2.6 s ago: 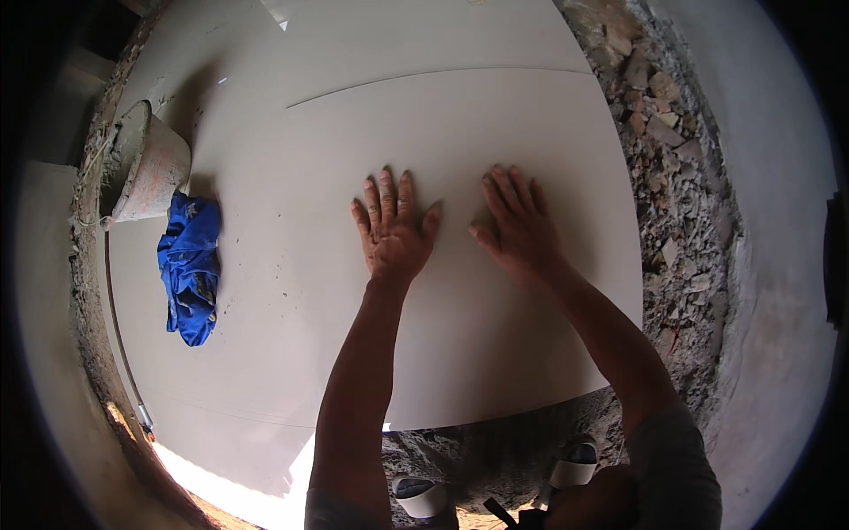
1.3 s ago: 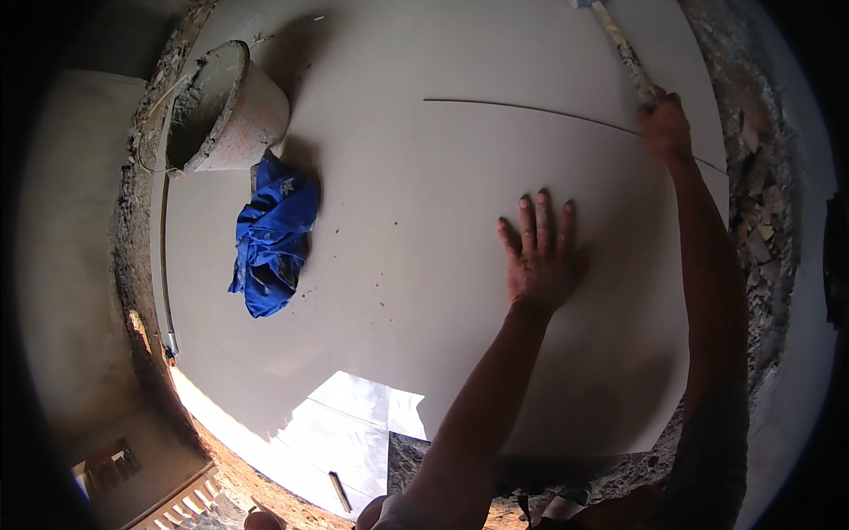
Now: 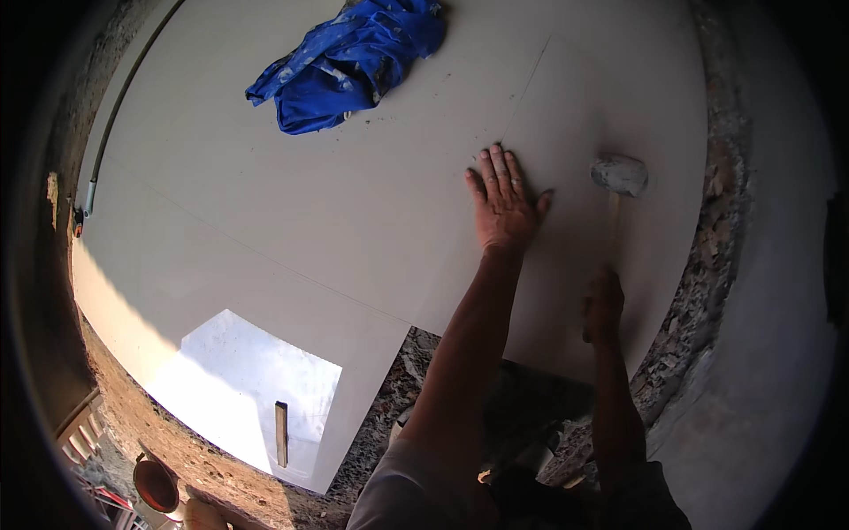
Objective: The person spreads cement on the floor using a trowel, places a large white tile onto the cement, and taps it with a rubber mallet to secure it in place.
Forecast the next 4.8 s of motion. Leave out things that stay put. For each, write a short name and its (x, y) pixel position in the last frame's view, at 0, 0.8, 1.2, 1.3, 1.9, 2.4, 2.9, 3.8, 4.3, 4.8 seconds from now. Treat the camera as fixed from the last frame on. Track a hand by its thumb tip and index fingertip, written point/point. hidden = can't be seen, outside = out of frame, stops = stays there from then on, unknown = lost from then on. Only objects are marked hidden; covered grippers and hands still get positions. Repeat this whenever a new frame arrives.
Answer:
rubber mallet with wooden handle: (617, 189) (597, 231) (605, 226) (583, 218) (605, 266) (688, 313) (693, 314) (566, 271) (563, 245) (564, 200)
left hand: (548, 192)/(504, 151) (544, 207)/(506, 171) (533, 209)/(498, 170) (533, 209)/(497, 170) (478, 282)/(443, 242) (470, 277)/(442, 241) (474, 279)/(443, 241) (493, 283)/(453, 243) (495, 271)/(453, 231) (518, 216)/(477, 173)
right hand: (605, 272)/(595, 271) (581, 322)/(584, 312) (574, 319)/(579, 305) (568, 315)/(572, 301) (576, 347)/(587, 332) (672, 323)/(662, 324) (660, 335)/(655, 338) (544, 348)/(552, 334) (550, 339)/(559, 324) (568, 289)/(573, 284)

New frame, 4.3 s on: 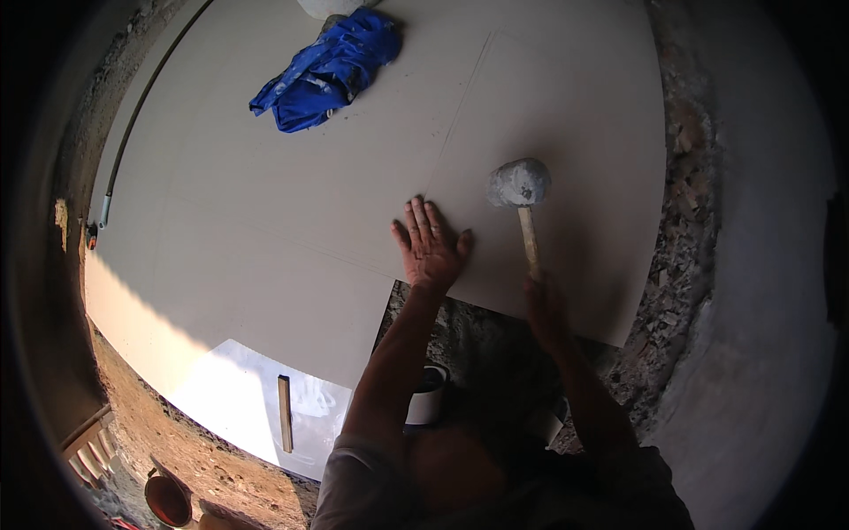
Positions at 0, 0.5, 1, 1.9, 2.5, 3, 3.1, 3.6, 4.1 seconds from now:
rubber mallet with wooden handle: (523, 200) (520, 166) (569, 107) (666, 158) (655, 172) (603, 104) (576, 97) (550, 80) (530, 50)
left hand: (467, 233)/(425, 202) (479, 183)/(440, 153) (510, 137)/(469, 108) (553, 138)/(543, 106) (556, 131)/(544, 94) (519, 101)/(482, 72) (517, 100)/(480, 72) (511, 94)/(477, 71) (504, 92)/(476, 72)
right hand: (527, 287)/(536, 275) (538, 242)/(544, 240) (556, 171)/(563, 176) (625, 205)/(615, 213) (619, 207)/(613, 222) (578, 161)/(582, 171) (569, 153)/(574, 164) (555, 132)/(561, 145) (536, 109)/(543, 123)

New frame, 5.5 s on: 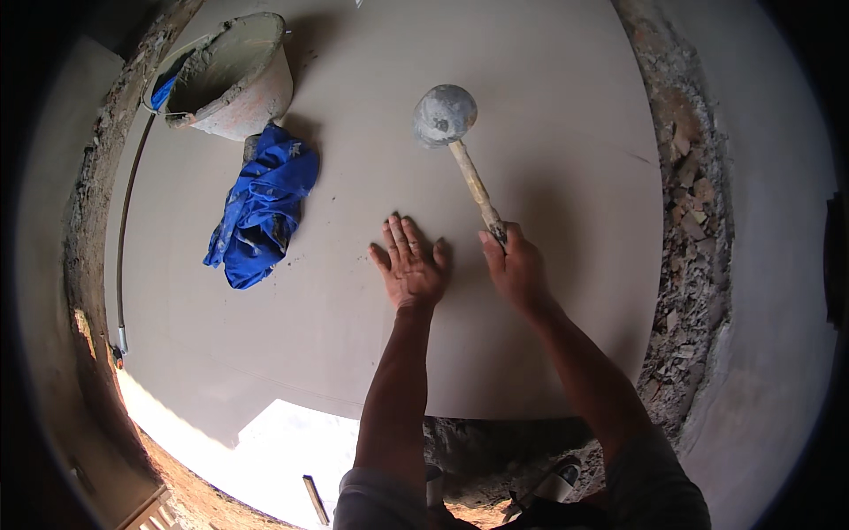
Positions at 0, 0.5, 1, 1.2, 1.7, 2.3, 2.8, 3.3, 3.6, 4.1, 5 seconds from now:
rubber mallet with wooden handle: (452, 136) (462, 172) (496, 252) (468, 224) (453, 242) (527, 321) (449, 307) (437, 291) (442, 291) (474, 172) (472, 106)
right hand: (482, 245)/(497, 245) (493, 277)/(507, 274) (503, 331)/(514, 322) (487, 326)/(499, 321) (483, 336)/(499, 332) (526, 403)/(539, 390) (490, 375)/(504, 365) (470, 358)/(487, 355) (480, 356)/(496, 352) (496, 268)/(509, 262) (498, 208)/(510, 213)

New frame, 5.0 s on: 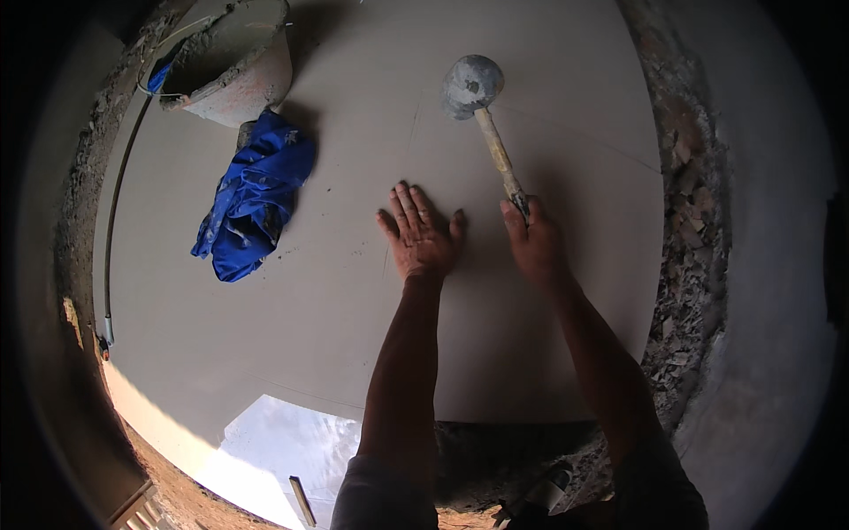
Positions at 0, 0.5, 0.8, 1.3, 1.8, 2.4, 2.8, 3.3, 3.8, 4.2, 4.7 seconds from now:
rubber mallet with wooden handle: (479, 105) (456, 117) (454, 112) (534, 167) (622, 208) (591, 322) (587, 381) (605, 338) (615, 314) (616, 308) (633, 253)
left hand: (456, 220)/(407, 193) (457, 212)/(409, 185) (455, 212)/(406, 184) (461, 213)/(421, 177) unknown
right hand: (501, 211)/(512, 217) (484, 208)/(501, 215) (481, 211)/(499, 219) (546, 270)/(554, 283) (603, 274)/(609, 286) (560, 391)/(570, 392) (557, 443)/(560, 442) (568, 407)/(568, 412) (582, 384)/(574, 395) (598, 352)/(593, 364) (610, 308)/(605, 322)

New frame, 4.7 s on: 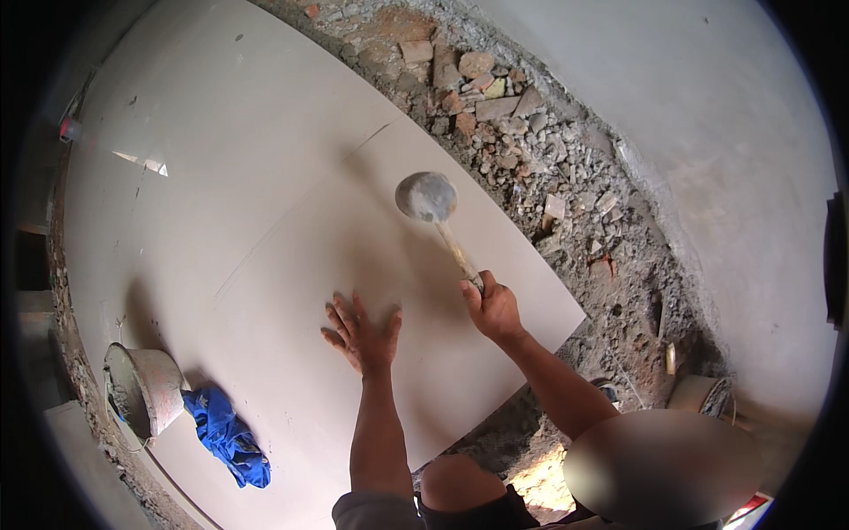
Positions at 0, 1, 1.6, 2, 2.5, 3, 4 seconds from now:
rubber mallet with wooden handle: (435, 215) (399, 322) (286, 255) (312, 192) (252, 301) (253, 303) (294, 317)
right hand: (459, 282)/(474, 286) (425, 371)/(436, 360) (334, 305)/(358, 301) (359, 274)/(381, 273) (326, 345)/(345, 336) (312, 335)/(329, 328) (371, 374)/(385, 360)

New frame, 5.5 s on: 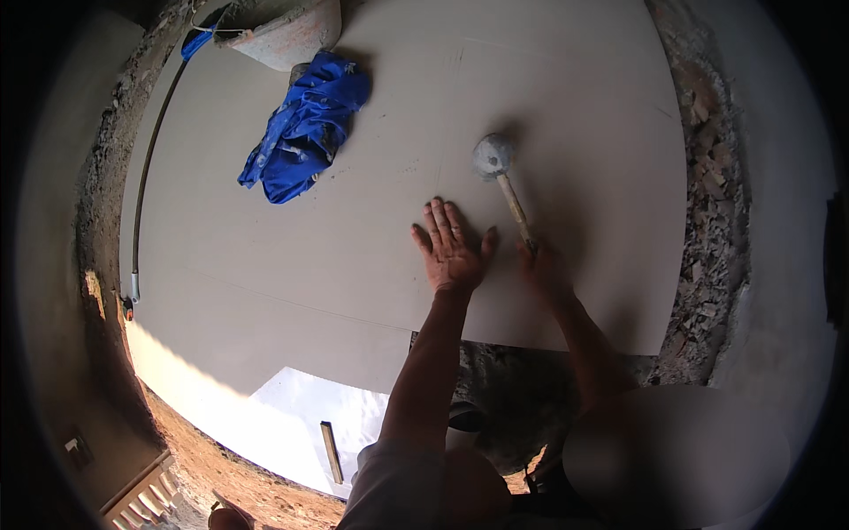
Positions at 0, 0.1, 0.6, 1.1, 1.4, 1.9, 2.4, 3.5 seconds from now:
rubber mallet with wooden handle: (497, 168) (515, 138) (621, 197) (513, 206) (540, 280) (587, 290) (526, 186) (627, 261)
left hand: (491, 231)/(442, 203) (492, 234)/(442, 206) (482, 272)/(435, 245) (482, 272)/(434, 244) (474, 272)/(433, 245) unknown
right hand: (518, 243)/(533, 244) (529, 244)/(539, 244) (577, 300)/(574, 293) (532, 291)/(542, 281) (551, 347)/(560, 334) (560, 342)/(574, 328) (533, 277)/(544, 279) (604, 345)/(606, 348)

